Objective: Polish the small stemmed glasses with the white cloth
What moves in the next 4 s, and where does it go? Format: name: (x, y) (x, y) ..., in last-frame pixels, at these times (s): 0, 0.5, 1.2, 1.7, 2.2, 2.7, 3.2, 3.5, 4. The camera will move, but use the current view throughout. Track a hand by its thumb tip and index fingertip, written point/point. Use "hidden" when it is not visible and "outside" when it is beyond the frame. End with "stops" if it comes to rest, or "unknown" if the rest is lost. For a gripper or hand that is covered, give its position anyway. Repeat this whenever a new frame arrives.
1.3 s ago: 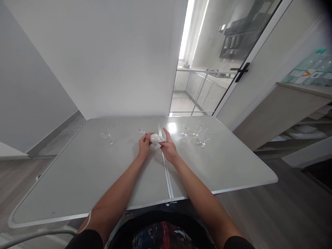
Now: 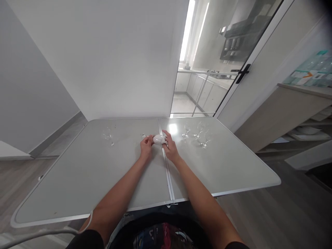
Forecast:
small clear stemmed glass: (154, 138) (155, 138) (172, 141) (162, 138) (166, 141) (164, 139) (168, 142) (163, 138) (157, 138)
white cloth: (160, 140) (162, 138) (179, 138) (183, 132) (167, 134) (167, 131) (172, 138) (167, 141) (163, 141)
left hand: (151, 135)/(154, 138) (153, 136)/(155, 136) (160, 146)/(166, 141) (163, 141)/(164, 146) (164, 145)/(164, 151) (164, 142)/(163, 149) (165, 148)/(163, 150) (163, 141)/(163, 147) (159, 141)/(159, 147)
right hand: (164, 144)/(162, 131) (165, 141)/(166, 131) (183, 136)/(183, 133) (186, 136)/(186, 134) (174, 137)/(168, 136) (165, 141)/(162, 131) (176, 134)/(173, 136) (169, 135)/(168, 139) (166, 138)/(161, 143)

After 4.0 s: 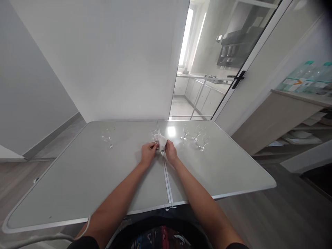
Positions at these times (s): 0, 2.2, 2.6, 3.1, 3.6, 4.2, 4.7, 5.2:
small clear stemmed glass: (156, 140) (153, 143) (151, 142) (151, 142) (148, 140) (146, 143) stops
white cloth: (162, 143) hidden (156, 146) (168, 142) (161, 143) (158, 145) stops
left hand: (158, 144)/(158, 150) (149, 138)/(151, 136) (150, 139)/(149, 135) (146, 137)/(144, 132) (151, 139)/(143, 132) (154, 140)/(150, 137) stops

